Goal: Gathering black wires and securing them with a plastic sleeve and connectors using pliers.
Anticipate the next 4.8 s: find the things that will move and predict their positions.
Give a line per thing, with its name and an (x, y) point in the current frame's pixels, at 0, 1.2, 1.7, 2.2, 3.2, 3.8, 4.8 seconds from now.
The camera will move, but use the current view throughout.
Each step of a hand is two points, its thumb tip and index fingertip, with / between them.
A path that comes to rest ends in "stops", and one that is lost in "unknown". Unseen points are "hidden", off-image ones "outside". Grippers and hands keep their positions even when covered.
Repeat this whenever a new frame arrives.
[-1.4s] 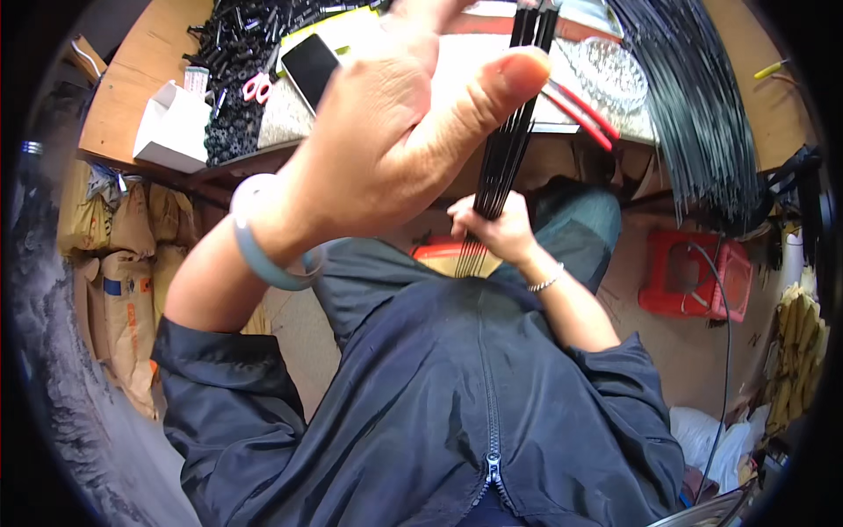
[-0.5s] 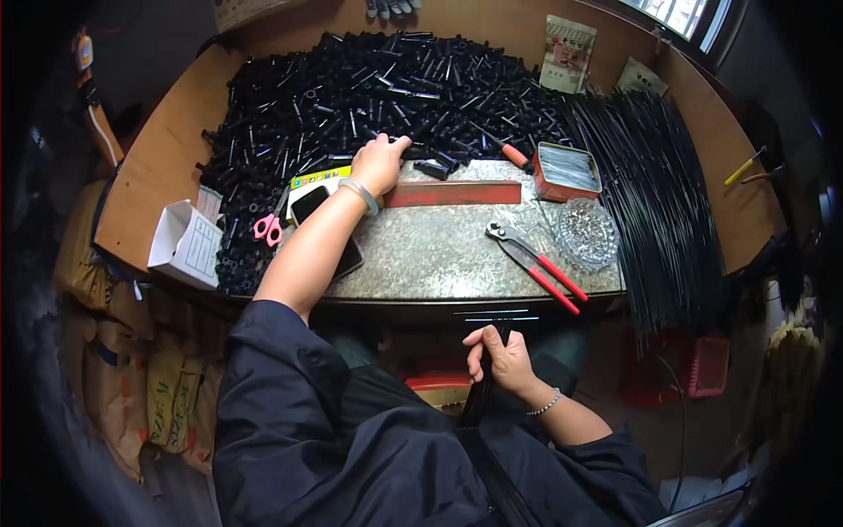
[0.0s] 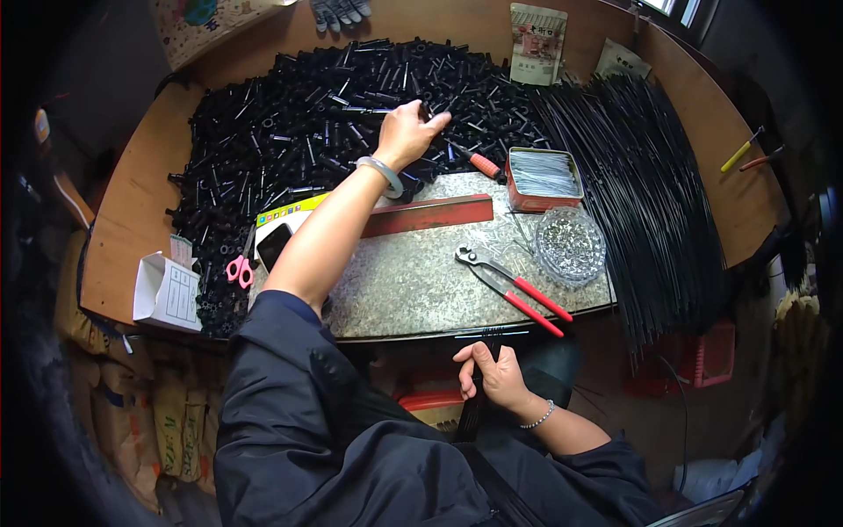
bundle of long black wires: (469, 424) (438, 479) (434, 482) (435, 478) (440, 473) stops
black plastic sleeve with collar: hidden (357, 379) (369, 375) (375, 378) (377, 375) (367, 393) (394, 383)
narrow black plastic connector: hidden (377, 381) (394, 382) (406, 379) (417, 375) (420, 379) (430, 370)
left hand: (445, 117)/(425, 122) (372, 375)/(396, 362) (382, 374)/(401, 374) (403, 383)/(420, 379) (413, 383)/(425, 372) (395, 398)/(422, 367) (422, 393)/(428, 380)
right hand: (477, 344)/(456, 364) (452, 409)/(445, 407) (429, 417)/(424, 409) (429, 414)/(420, 408) (430, 405)/(418, 399) (430, 408)/(417, 392) (451, 403)/(422, 410)

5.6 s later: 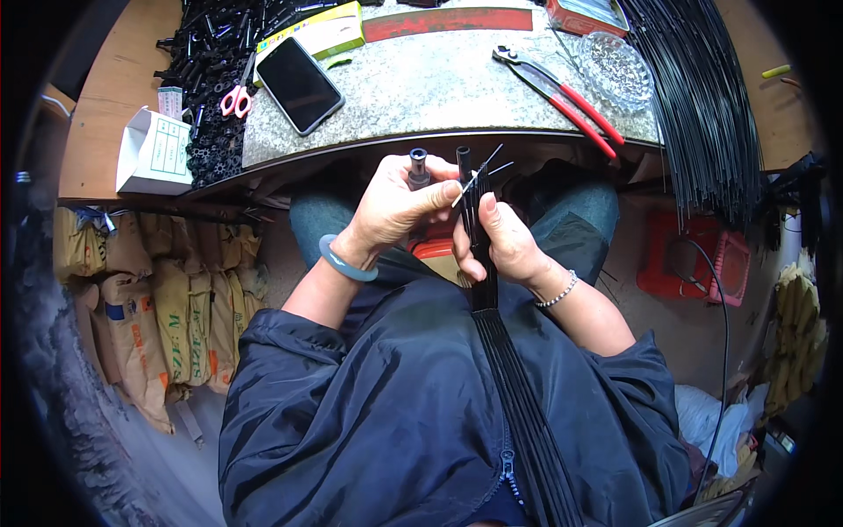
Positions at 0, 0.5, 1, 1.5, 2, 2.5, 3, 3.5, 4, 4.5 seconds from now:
bundle of long black wires: (487, 314) (481, 312) (484, 312) (483, 311) (482, 309) (476, 309) (502, 352) (470, 163) (439, 155) (431, 169)
black plastic sleeve with collar: (419, 169) (444, 109) (458, 128) (453, 128) (462, 133) (479, 139) (519, 265) (449, 75) (470, 82) (450, 84)
left hand: (453, 183)/(456, 177) (438, 94)/(468, 106) (461, 127)/(480, 119) (463, 152)/(480, 153) (473, 167)/(485, 156) (480, 201)/(489, 148) (493, 291)/(511, 255) (420, 104)/(477, 90) (472, 139)/(454, 105) (452, 136)/(439, 105)
right hand: (490, 193)/(455, 251) (487, 194)/(463, 250) (493, 189)/(467, 245) (492, 194)/(466, 249) (496, 195)/(469, 251) (507, 198)/(475, 251) (515, 286)/(471, 290) (461, 150)/(458, 185) (466, 155)/(448, 161) (466, 164)/(461, 140)

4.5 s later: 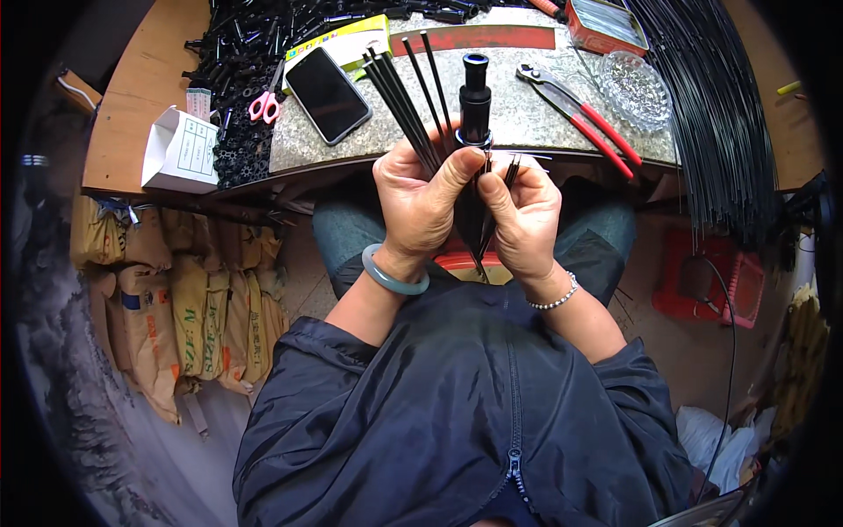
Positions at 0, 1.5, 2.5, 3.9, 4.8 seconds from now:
bundle of long black wires: (454, 184) (449, 185) (443, 172) (405, 154) (411, 162)
black plastic sleeve with collar: (474, 103) (460, 105) (437, 110) (385, 111) (424, 117)
left hand: (476, 154)/(464, 123) (471, 155)/(452, 120) (453, 165)/(455, 123) (480, 161)/(490, 144) (473, 145)/(482, 112)
right hand: (488, 181)/(484, 158) (478, 168)/(466, 160) (470, 175)/(470, 166) (432, 236)/(442, 210) (478, 172)/(486, 174)

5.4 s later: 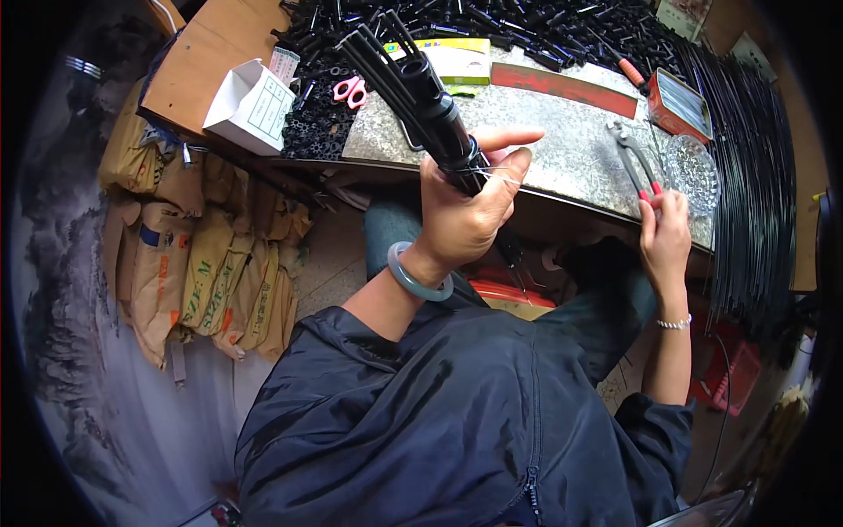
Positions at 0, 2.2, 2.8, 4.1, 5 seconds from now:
bundle of long black wires: (454, 165) (481, 180) (487, 170) (500, 176) (504, 188)
red-handled pliers: (639, 165) (573, 259) (639, 210) (629, 231) (593, 260)
black plastic sleeve with collar: (435, 108) (491, 154) (495, 122) (529, 134) (532, 162)
left hand: (525, 162)/(534, 132) (544, 197)/(563, 184) (558, 183)/(565, 163) (552, 168)/(566, 153) (562, 195)/(574, 176)
right hand: (646, 203)/(657, 205) (596, 310)/(587, 260) (609, 278)/(623, 269) (647, 272)/(665, 253) (601, 312)/(628, 272)

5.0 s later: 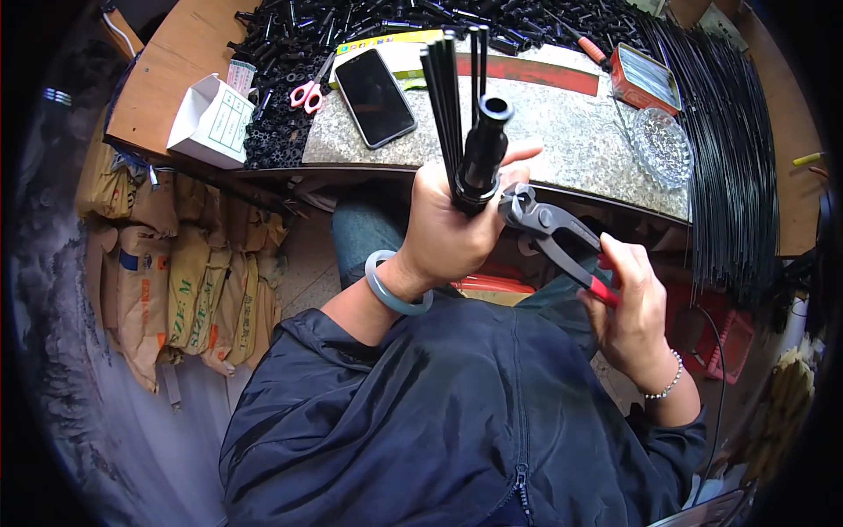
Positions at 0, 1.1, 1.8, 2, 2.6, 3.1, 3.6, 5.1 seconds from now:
bundle of long black wires: (457, 178) (468, 183) (437, 159) (450, 157) (460, 163) (495, 186) (482, 201) (424, 155)
red-handled pliers: (560, 244) (550, 241) (647, 121) (649, 130) (652, 121) (561, 312) (593, 300) (567, 231)
black plastic sleeve with collar: (485, 148) (495, 156) (446, 142) (468, 132) (479, 136) (522, 165) (510, 185) (434, 120)
left hand: (518, 179)/(530, 158) (525, 182)/(539, 161) (507, 166)/(520, 137) (521, 164)/(537, 136) (530, 166)/(542, 143) (558, 205)/(565, 167) (552, 206)/(564, 194) (491, 149)/(507, 128)
right hand: (575, 296)/(598, 253) (568, 287)/(549, 279) (664, 150)/(674, 148) (664, 154)/(676, 154) (671, 141)/(680, 143) (539, 211)/(559, 198) (556, 191)/(575, 185) (573, 283)/(559, 259)

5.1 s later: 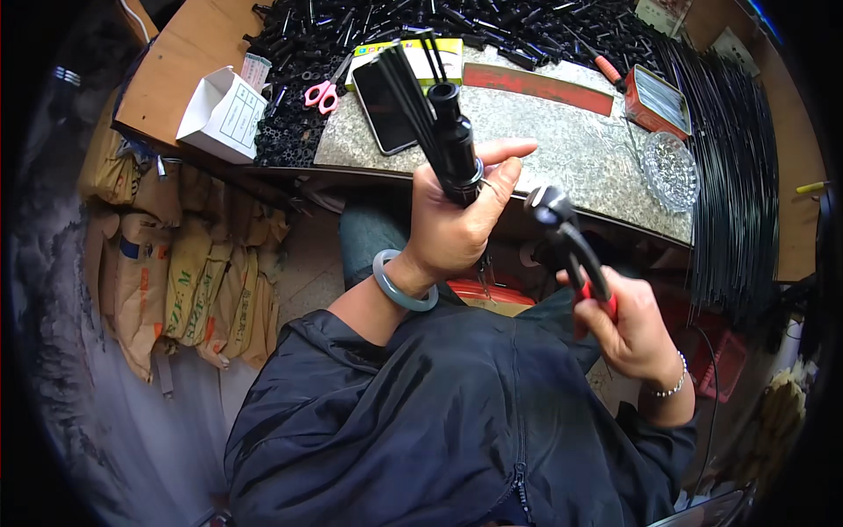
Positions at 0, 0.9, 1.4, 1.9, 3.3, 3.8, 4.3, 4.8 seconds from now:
bundle of long black wires: (441, 169) (481, 191) (479, 194) (477, 190) (470, 185) (346, 182) (677, 309) (605, 235)
red-handled pliers: (577, 253) (573, 265) (567, 264) (566, 259) (558, 250) (589, 170) stops
black plastic sleeve with collar: (453, 134) (507, 161) (511, 169) (500, 154) (504, 163) (312, 146) (806, 323) hidden
left hand: (509, 168)/(524, 147) (549, 199)/(565, 183) (526, 199)/(547, 183) (540, 196)/(556, 184) (534, 202)/(543, 169) (423, 157)/(437, 129) (531, 337)/(522, 353) (594, 254)/(617, 218)
right hand: (578, 301)/(566, 277) (584, 318)/(575, 283) (580, 317)/(572, 308) (582, 308)/(589, 292) (577, 293)/(593, 279) (552, 245)/(552, 214) (590, 277)/(577, 290) (597, 290)/(583, 180)

